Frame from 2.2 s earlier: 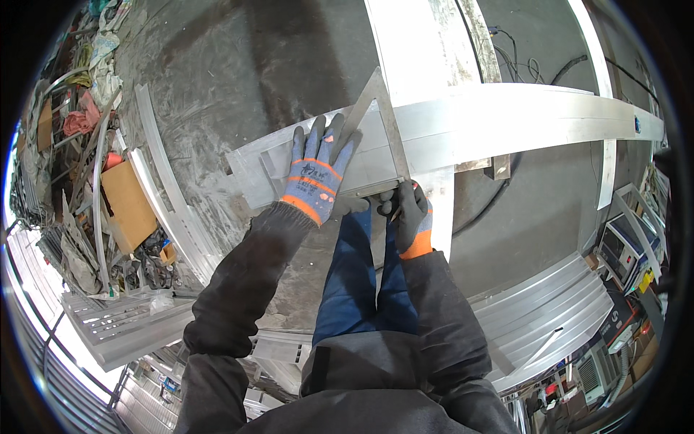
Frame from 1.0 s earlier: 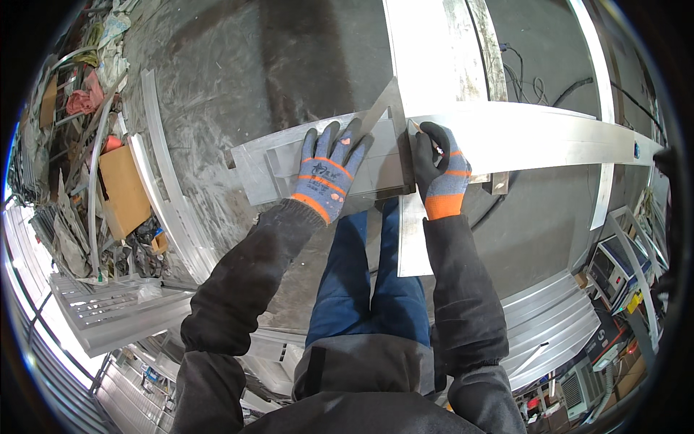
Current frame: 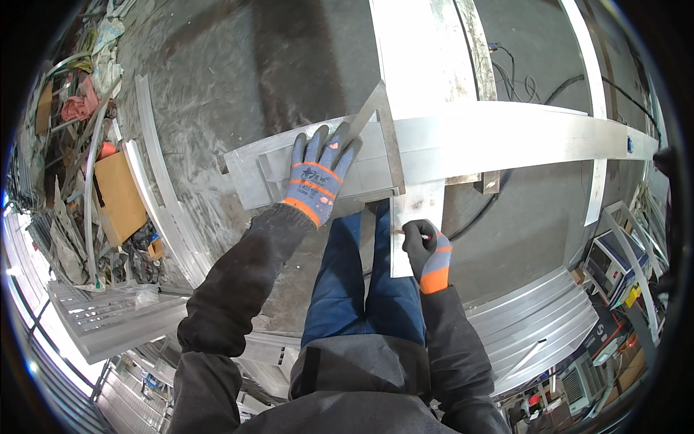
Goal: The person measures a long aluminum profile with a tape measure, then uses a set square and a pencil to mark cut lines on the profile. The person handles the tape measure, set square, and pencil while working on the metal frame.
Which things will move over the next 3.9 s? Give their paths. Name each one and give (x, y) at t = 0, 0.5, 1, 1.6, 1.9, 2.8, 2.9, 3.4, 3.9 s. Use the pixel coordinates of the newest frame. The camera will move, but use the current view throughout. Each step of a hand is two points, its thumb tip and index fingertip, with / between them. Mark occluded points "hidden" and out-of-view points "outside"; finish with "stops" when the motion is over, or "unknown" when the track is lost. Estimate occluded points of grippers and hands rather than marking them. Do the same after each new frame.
metal triangular set square: (391, 142) (403, 142) (426, 137) stops
wooden pencil: (403, 232) (388, 202) (411, 199) (412, 201) (412, 203) (441, 126) (441, 125) (445, 226) hidden
left hand: (335, 178)/(352, 142) (361, 190)/(363, 139) (360, 167)/(386, 135) (354, 171)/(378, 137) (356, 170)/(378, 137) (362, 168)/(390, 132) (364, 169)/(390, 133) (367, 170)/(394, 133) (380, 160)/(394, 131)
right hand: (410, 223)/(405, 227) (405, 190)/(401, 205) (428, 184)/(421, 201) (425, 185)/(421, 205) (427, 188)/(416, 202) (447, 132)/(447, 120) (448, 131)/(447, 119) (443, 228)/(444, 222) (435, 179)/(425, 190)

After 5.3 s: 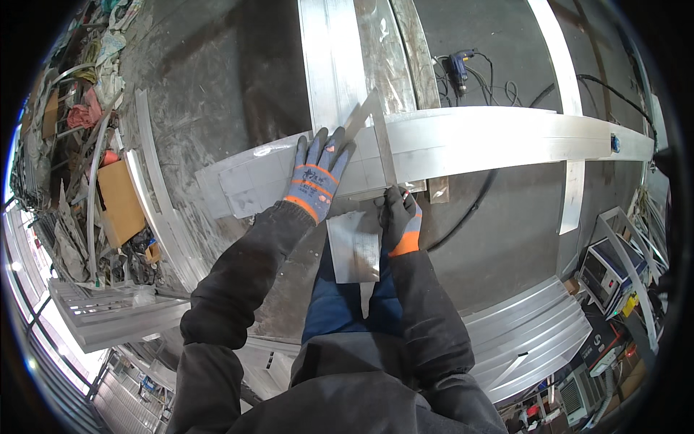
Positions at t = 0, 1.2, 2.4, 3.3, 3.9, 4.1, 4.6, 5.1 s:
metal triangular set square: (385, 145) (393, 145) (394, 144) (391, 149) (428, 138) (424, 138) stops
wooden pencil: hidden (394, 221) (404, 132) hidden hidden hidden hidden (464, 175)
left hand: (328, 177)/(345, 146) (338, 177)/(353, 145) (361, 192)/(358, 142) (345, 180)/(359, 141) (379, 183)/(389, 136) (382, 183)/(391, 136) (385, 187)/(384, 139) (371, 168)/(386, 138)
right hand: (392, 187)/(385, 194) (403, 187)/(393, 198) (407, 138)/(407, 128) (406, 202)/(398, 210) (434, 182)/(426, 190) (435, 180)/(423, 190) (433, 180)/(420, 190) (470, 169)/(460, 167)

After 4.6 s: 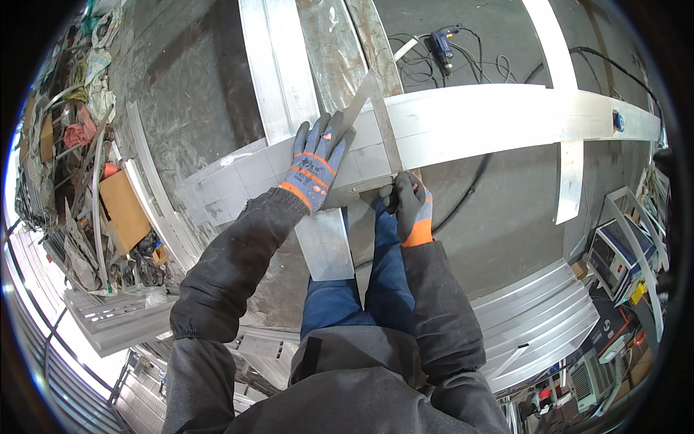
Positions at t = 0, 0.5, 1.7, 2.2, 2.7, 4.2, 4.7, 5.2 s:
metal triangular set square: (386, 128) (387, 131) (390, 130) (397, 120) (416, 123) (419, 123) (422, 120) (424, 119)
wooden pencil: hidden (431, 167) hidden hidden (420, 204) (432, 200) (437, 106) (437, 111)
left hand: (352, 184)/(345, 134) (335, 166)/(347, 133) (356, 170)/(361, 131) (348, 151)/(360, 126) (372, 171)/(382, 122) (369, 155)/(382, 122) (374, 152)/(391, 117) (371, 153)/(396, 113)
right hand: (402, 173)/(389, 184) (437, 160)/(427, 158) (426, 207)/(428, 190) (412, 174)/(401, 184) (427, 168)/(415, 180) (450, 179)/(432, 194) (444, 116)/(443, 105) (443, 121)/(442, 110)

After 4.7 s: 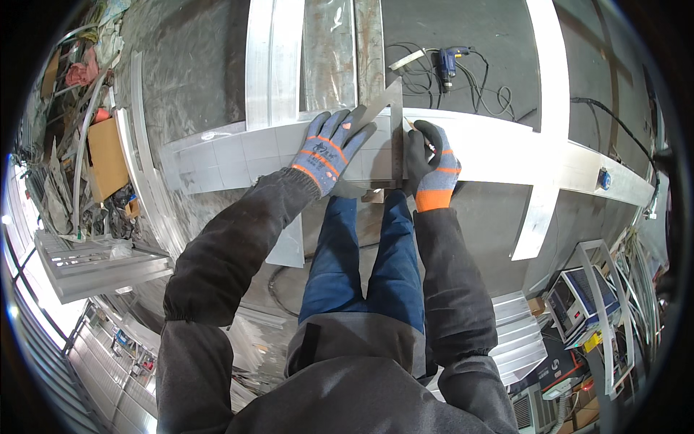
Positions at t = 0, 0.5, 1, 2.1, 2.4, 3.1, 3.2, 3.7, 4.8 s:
metal triangular set square: (397, 136) (399, 135) (397, 136) (432, 135) (430, 134) (426, 138) (425, 136) (427, 135) (435, 137)
wooden pencil: (412, 126) (411, 131) (385, 221) (412, 201) (412, 201) (423, 426) (466, 411) (479, 219) (455, 136)
left hand: (343, 156)/(367, 126) (341, 156)/(372, 123) (340, 154)/(370, 124) (376, 158)/(399, 127) (368, 156)/(391, 129) (366, 154)/(387, 128) (370, 165)/(386, 127) (369, 158)/(388, 128) (381, 157)/(407, 127)
right hand: (416, 136)/(419, 126) (415, 141)/(417, 131) (394, 207)/(392, 215) (427, 185)/(421, 193) (426, 185)/(418, 191) outside/(444, 399) outside/(510, 420) (482, 231)/(480, 220) (461, 147)/(461, 137)

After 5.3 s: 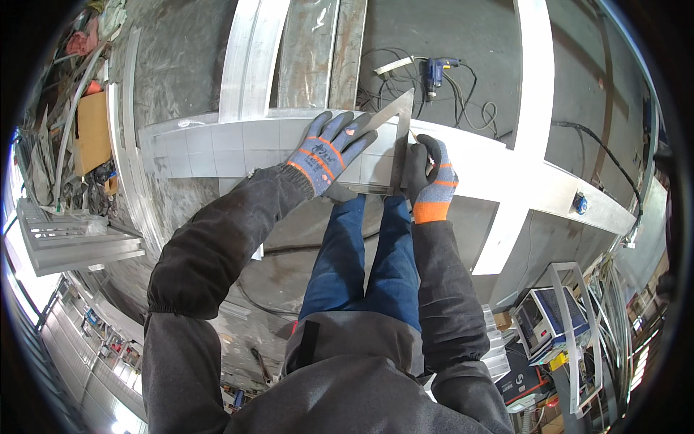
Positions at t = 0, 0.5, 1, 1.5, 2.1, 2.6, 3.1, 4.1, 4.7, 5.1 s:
metal triangular set square: (400, 145) (398, 146) (422, 148) (428, 147) (431, 149) (432, 150) (433, 150) (464, 156) (458, 153) (457, 152)
wooden pencil: (415, 139) (406, 172) (398, 201) (406, 202) (459, 174) (450, 144) (448, 147) (435, 211) stops
left hand: (345, 159)/(373, 132) (347, 177)/(369, 131) (369, 184)/(396, 137) (372, 178)/(403, 135) (377, 162)/(400, 136) (379, 160)/(406, 136) (379, 160)/(406, 136) (413, 166)/(443, 142) (410, 178)/(431, 139) (416, 194)/(431, 141)
right hand: (418, 148)/(420, 138) (389, 219)/(385, 221) (414, 191)/(403, 204) (420, 192)/(411, 204) (463, 177)/(459, 172) (453, 154)/(456, 143) (453, 158)/(454, 148) (453, 198)/(440, 205) (451, 196)/(440, 204) (448, 196)/(437, 203)

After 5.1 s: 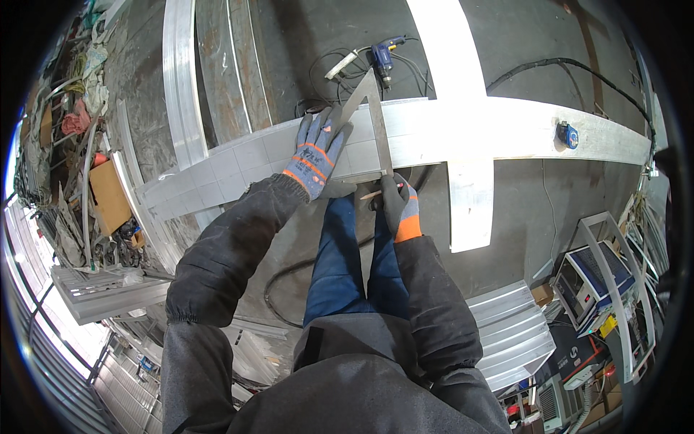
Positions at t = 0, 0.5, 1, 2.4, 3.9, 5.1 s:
metal triangular set square: (380, 127) (378, 127) (381, 128) (383, 128) (412, 124) (418, 123)
wooden pencil: (372, 195) (371, 196) (412, 175) (400, 175) (403, 183) (431, 113)
left hand: (351, 183)/(346, 127) (346, 176)/(348, 124) (335, 156)/(349, 125) (339, 154)/(353, 125) (358, 151)/(374, 122) (368, 148)/(386, 117)
right hand: (384, 175)/(376, 185) (383, 175)/(375, 185) (418, 172)/(413, 172) (400, 179)/(401, 175) (416, 171)/(408, 182) (435, 119)/(436, 112)

